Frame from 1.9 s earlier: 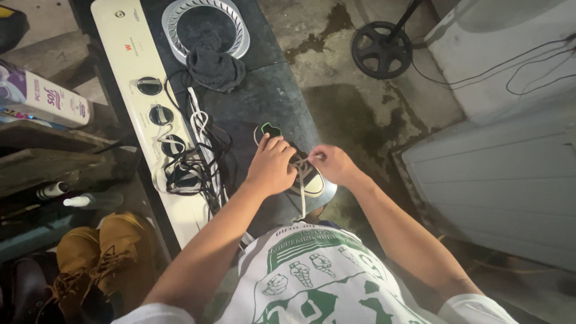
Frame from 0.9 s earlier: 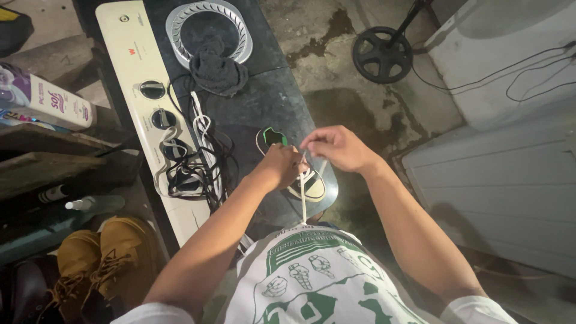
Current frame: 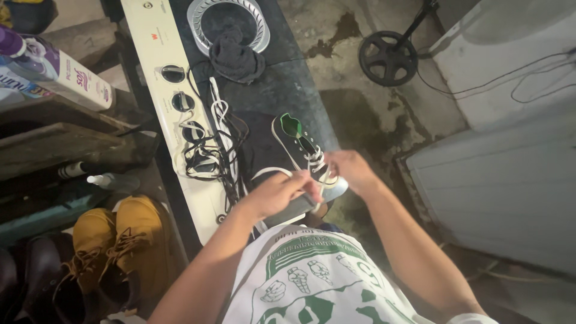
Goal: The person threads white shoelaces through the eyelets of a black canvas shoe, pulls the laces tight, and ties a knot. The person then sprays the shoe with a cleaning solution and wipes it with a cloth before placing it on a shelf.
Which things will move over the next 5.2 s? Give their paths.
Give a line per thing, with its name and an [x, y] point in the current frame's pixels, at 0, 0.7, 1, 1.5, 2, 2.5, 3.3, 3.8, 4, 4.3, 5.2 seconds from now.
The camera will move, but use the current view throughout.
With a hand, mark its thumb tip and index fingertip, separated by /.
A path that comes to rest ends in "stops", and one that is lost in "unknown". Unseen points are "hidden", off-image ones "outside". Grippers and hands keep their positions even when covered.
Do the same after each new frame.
black canvas sneaker: [304, 153] [304, 153] [302, 151] [302, 155] [307, 159] [305, 157] [301, 161] [304, 161] [304, 161] [303, 160] [292, 158]
white shoelace: [311, 167] [294, 170] [312, 160] [313, 160] [333, 148] [329, 140] [308, 161] [309, 163] [309, 163] [311, 163] [295, 160]
left hand: [306, 173]/[318, 196] [339, 233]/[337, 209] [300, 160]/[295, 154] [298, 156]/[292, 150] [325, 147]/[326, 154] [322, 147]/[317, 147] [291, 148]/[294, 140] [299, 149]/[297, 137] [298, 150]/[297, 145] [295, 148]/[295, 145] [262, 161]/[260, 159]
right hand: [327, 156]/[324, 164] [295, 175]/[296, 173] [313, 174]/[320, 170] [335, 160]/[332, 159] [375, 126]/[365, 122] [396, 92]/[382, 99] [325, 144]/[328, 151] [315, 144]/[319, 150] [311, 146]/[315, 152] [320, 140]/[318, 149] [314, 140]/[311, 146]

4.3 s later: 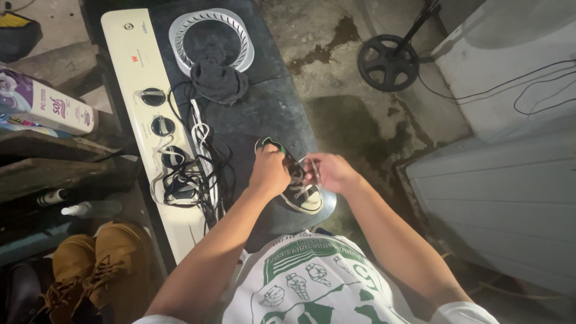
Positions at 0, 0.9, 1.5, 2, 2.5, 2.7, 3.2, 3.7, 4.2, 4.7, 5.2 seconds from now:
white shoelace: [301, 179] [284, 177] [292, 177] [286, 178] [288, 179] stops
left hand: [284, 165]/[284, 161] [249, 181]/[248, 178] [274, 175]/[273, 172] [254, 171]/[251, 174] [270, 173]/[270, 173] [260, 172]/[260, 173] [256, 172]/[255, 173] [245, 169]/[244, 166] [256, 174]/[250, 168] [284, 169]/[278, 167] [268, 178]/[268, 178]
right hand: [310, 155]/[308, 164] [304, 155]/[300, 162] [307, 154]/[303, 160] [299, 160]/[295, 167] [311, 154]/[306, 159] [309, 154]/[305, 160] [302, 162]/[298, 161] [305, 164]/[300, 160] [304, 162]/[299, 160] stops

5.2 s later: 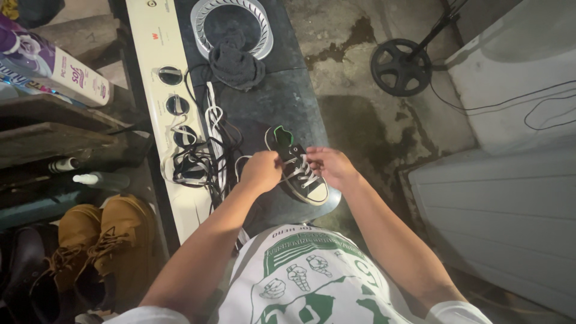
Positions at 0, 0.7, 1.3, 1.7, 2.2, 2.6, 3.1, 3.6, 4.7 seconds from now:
left hand: [280, 164]/[280, 165] [281, 165]/[281, 164] [291, 162]/[294, 147] [290, 162]/[297, 152] [291, 159]/[298, 149] [296, 158]/[298, 151] [296, 152]/[296, 151] [301, 154]/[297, 150] [294, 156]/[298, 152]

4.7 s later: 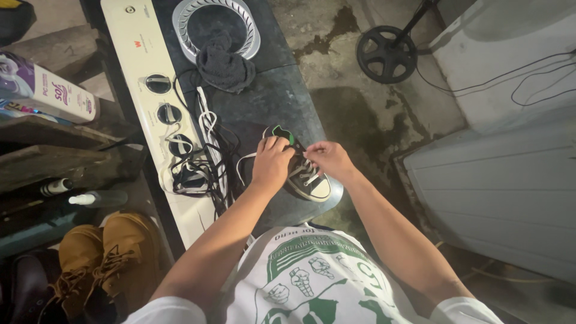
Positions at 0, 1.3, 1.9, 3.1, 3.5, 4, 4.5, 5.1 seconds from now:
white shoelace: [306, 169] [302, 173] [302, 169] [312, 168] [298, 166] [290, 172] [302, 175] [297, 171]
left hand: [289, 157]/[293, 153] [290, 154]/[283, 158] [284, 153]/[282, 154] [295, 171]/[287, 171] [262, 155]/[253, 163] [241, 166]/[233, 172] [264, 161]/[265, 153] [276, 165]/[278, 163]
right hand: [306, 154]/[307, 154] [306, 162]/[305, 153] [305, 150]/[311, 151] [372, 175]/[369, 174] [326, 162]/[327, 145] [293, 160]/[290, 164] [312, 168]/[309, 168] [302, 163]/[298, 160]

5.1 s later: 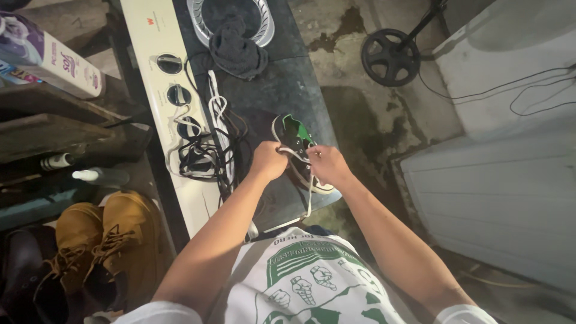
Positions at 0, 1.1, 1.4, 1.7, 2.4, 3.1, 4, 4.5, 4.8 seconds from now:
black canvas sneaker: [301, 154] [302, 156] [301, 155] [303, 154] [305, 155] [312, 154] [322, 157] stops
white shoelace: [306, 163] [304, 169] [305, 168] [307, 161] [312, 155] [326, 150] [308, 162] [324, 154] [330, 155]
left hand: [285, 156]/[287, 154] [295, 155]/[292, 155] [288, 159]/[290, 144] [277, 151]/[279, 142] [288, 153]/[288, 149] [319, 148]/[319, 149] [303, 139]/[306, 145] [313, 143]/[320, 147] [363, 192]/[373, 187]
right hand: [313, 155]/[308, 153] [303, 156]/[302, 155] [310, 155]/[309, 152] [328, 144]/[326, 140] [385, 130]/[382, 131] [451, 118]/[440, 115] [313, 172]/[315, 170] [355, 146]/[347, 144] [369, 119]/[358, 115]

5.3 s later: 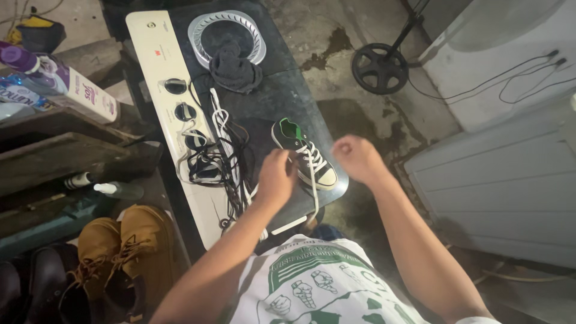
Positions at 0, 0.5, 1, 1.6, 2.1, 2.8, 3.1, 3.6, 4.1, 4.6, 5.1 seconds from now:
black canvas sneaker: [304, 155] [293, 152] [284, 157] [288, 161] [287, 164] [287, 167] [288, 167] [288, 168] [289, 169] [286, 169] [282, 166]
white shoelace: [311, 161] [302, 163] [296, 161] [297, 152] [299, 152] [296, 171] [297, 170] [298, 173] [300, 172] [295, 166] [288, 162]
left hand: [296, 163]/[293, 155] [295, 161]/[289, 147] [279, 158]/[274, 160] [287, 160]/[274, 138] [291, 159]/[284, 154] [286, 150]/[282, 149] [289, 152]/[285, 149] [288, 157]/[284, 153] [286, 154]/[284, 154] [279, 153]/[276, 151] [268, 154]/[266, 153]
right hand: [330, 149]/[330, 146] [307, 165]/[310, 166] [326, 155]/[324, 154] [336, 119]/[329, 126] [362, 104]/[348, 103] [302, 147]/[302, 151] [297, 145]/[296, 150] [293, 144]/[290, 145] [295, 145]/[293, 145] [304, 141]/[299, 141] [302, 136]/[297, 136]

